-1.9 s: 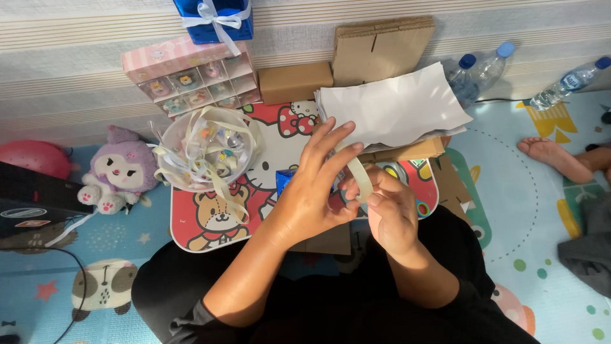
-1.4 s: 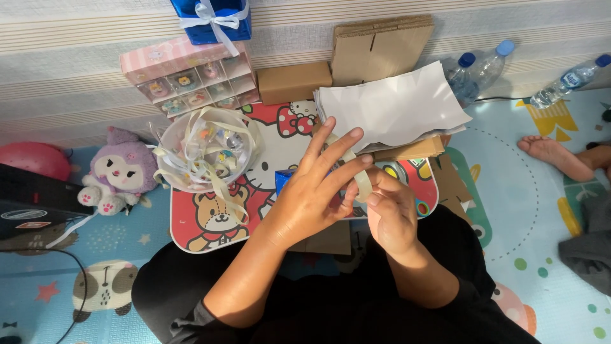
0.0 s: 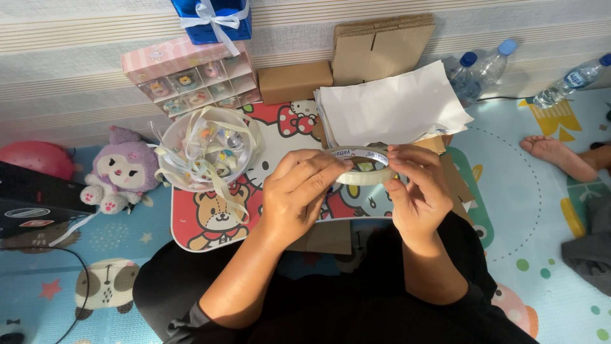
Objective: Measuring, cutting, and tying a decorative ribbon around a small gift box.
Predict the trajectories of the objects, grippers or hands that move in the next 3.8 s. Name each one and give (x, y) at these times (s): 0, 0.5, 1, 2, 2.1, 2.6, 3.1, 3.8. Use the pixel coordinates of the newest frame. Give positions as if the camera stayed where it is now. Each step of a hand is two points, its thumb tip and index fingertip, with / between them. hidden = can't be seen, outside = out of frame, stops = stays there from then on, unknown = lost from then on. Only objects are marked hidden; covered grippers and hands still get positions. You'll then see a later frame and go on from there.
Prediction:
left hand: (335, 168)/(351, 160) (326, 169)/(340, 154) (337, 174)/(351, 156) (360, 187)/(358, 167) (360, 186)/(359, 168) (350, 183)/(349, 170) (340, 175)/(342, 162) (356, 181)/(357, 168)
right hand: (383, 176)/(388, 160) (385, 177)/(390, 163) (379, 178)/(382, 164) (368, 177)/(373, 167) (367, 178)/(369, 166) (370, 181)/(371, 165) (374, 176)/(379, 162) (370, 176)/(369, 165)

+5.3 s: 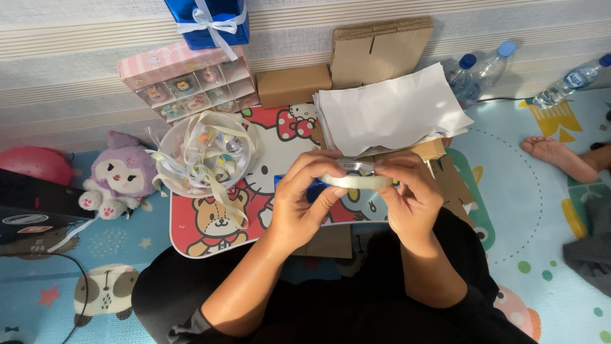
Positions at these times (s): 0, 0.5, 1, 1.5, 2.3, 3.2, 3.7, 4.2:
left hand: (346, 185)/(346, 175) (346, 182)/(350, 174) (350, 184)/(351, 173) (358, 186)/(358, 176) (353, 186)/(356, 177) (346, 183)/(350, 173) (341, 183)/(347, 175) (341, 182)/(349, 172)
right hand: (371, 182)/(376, 169) (366, 180)/(369, 169) (364, 179)/(367, 168) (359, 180)/(359, 173) (357, 183)/(359, 174) (365, 183)/(369, 172) (361, 186)/(366, 174) (361, 181)/(364, 173)

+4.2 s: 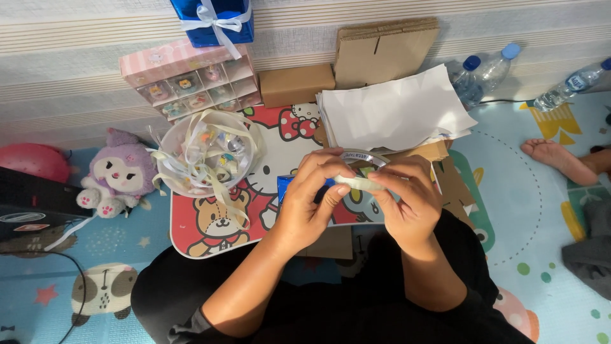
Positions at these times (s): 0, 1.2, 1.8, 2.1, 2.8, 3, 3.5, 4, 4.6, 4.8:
clear tape roll: (358, 171) (366, 171) (367, 175) (355, 171) (338, 168) (340, 167) (346, 170) (348, 170) stops
left hand: (347, 182)/(355, 173) (310, 169)/(318, 180) (388, 211)/(343, 147) (381, 201)/(339, 140) (329, 164)/(324, 132) (339, 169)/(326, 132) (339, 178)/(332, 134) (342, 179)/(337, 134) (362, 194)/(344, 135) (370, 198)/(345, 136)
right hand: (366, 182)/(369, 173) (372, 179)/(377, 172) (360, 181)/(373, 169) (344, 182)/(357, 168) (361, 197)/(346, 188) (365, 193)/(351, 191) (364, 197)/(359, 200) (358, 198)/(361, 202) (363, 201)/(367, 207) (364, 202)/(368, 207)

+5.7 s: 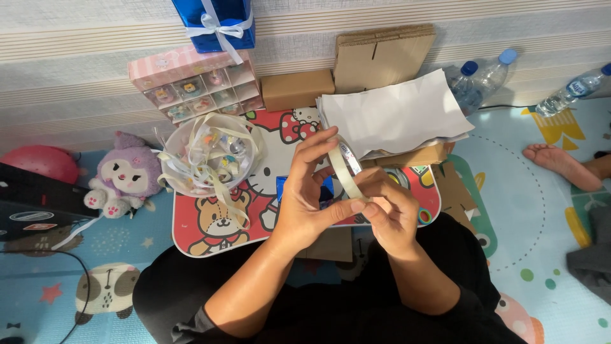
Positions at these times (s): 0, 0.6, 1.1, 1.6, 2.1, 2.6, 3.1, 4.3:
clear tape roll: (347, 168) (351, 172) (348, 166) (353, 167) (352, 167) (352, 166) (347, 158) (349, 155)
left hand: (368, 205)/(338, 141) (367, 212)/(341, 145) (370, 196)/(350, 153) (371, 193)/(363, 157) (372, 195)/(361, 158) (370, 192)/(365, 155) (368, 190)/(362, 165) (361, 183)/(363, 161)
right hand: (361, 204)/(354, 200) (366, 213)/(361, 202) (368, 199)/(349, 194) (366, 198)/(351, 199) (367, 196)/(349, 193) (366, 196)/(351, 189) (372, 189)/(357, 181) (361, 189)/(351, 184)

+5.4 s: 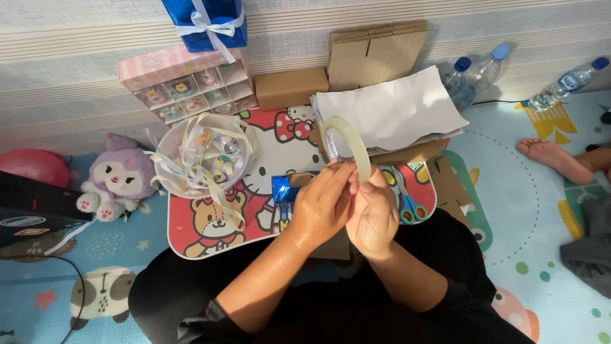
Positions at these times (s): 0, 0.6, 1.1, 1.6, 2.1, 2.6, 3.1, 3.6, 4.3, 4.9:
clear tape roll: (345, 150) (345, 146) (345, 141) (352, 149) (354, 174) (360, 183) (361, 188) (361, 190) (360, 194) (355, 195)
blue-handled scissors: (407, 201) (407, 201) (407, 201) (407, 201) (407, 201) (405, 202) (404, 202) (402, 211) (422, 188) (408, 191)
left hand: (353, 180)/(356, 160) (351, 175)/(355, 155) (341, 172)/(347, 164) (331, 154)/(329, 153) (344, 157)/(341, 150) (356, 167)/(352, 158) (354, 163)/(354, 159) (352, 163)/(355, 161) (354, 171)/(359, 164) (366, 165)/(366, 163)
right hand: (362, 184)/(355, 185) (354, 182)/(348, 181) (347, 182)/(354, 145) (343, 177)/(353, 143) (363, 187)/(364, 162) (378, 186)/(379, 176) (407, 211)/(419, 211) (417, 226)/(416, 211) (441, 206)/(428, 180) (427, 203)/(412, 184)

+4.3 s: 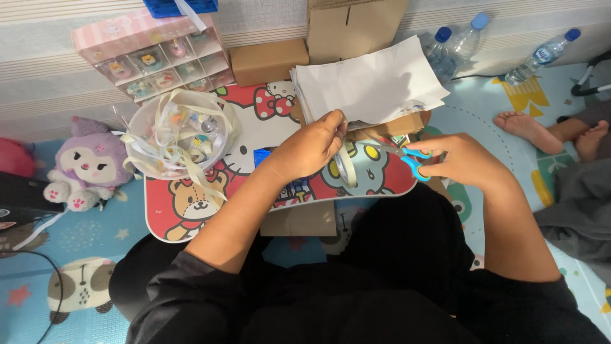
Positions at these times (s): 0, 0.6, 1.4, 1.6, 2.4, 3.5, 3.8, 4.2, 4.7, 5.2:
clear tape roll: (345, 167) (340, 169) (350, 139) stops
blue-handled scissors: (405, 156) (392, 161) (392, 165) (394, 160) (394, 167) stops
small box in blue foil wrap: (264, 157) (264, 157) (264, 157) (264, 157) (264, 157) (287, 161) (293, 167) (292, 164) stops
left hand: (336, 139)/(341, 132) (348, 132)/(348, 132) (341, 128)/(343, 124) (330, 130)/(332, 127) (310, 156)/(315, 158) (281, 175)/(265, 146) (285, 178)/(271, 156) (282, 169)/(279, 161) (280, 170)/(279, 164) (279, 174)/(276, 163)
right hand: (424, 174)/(411, 149) (411, 173)/(396, 154) (391, 177)/(399, 163) (396, 174)/(405, 165) (322, 162)/(327, 151) (301, 169)/(332, 119) (302, 163)/(331, 124) (306, 161)/(321, 115) (305, 163)/(319, 120) (301, 166)/(319, 124)

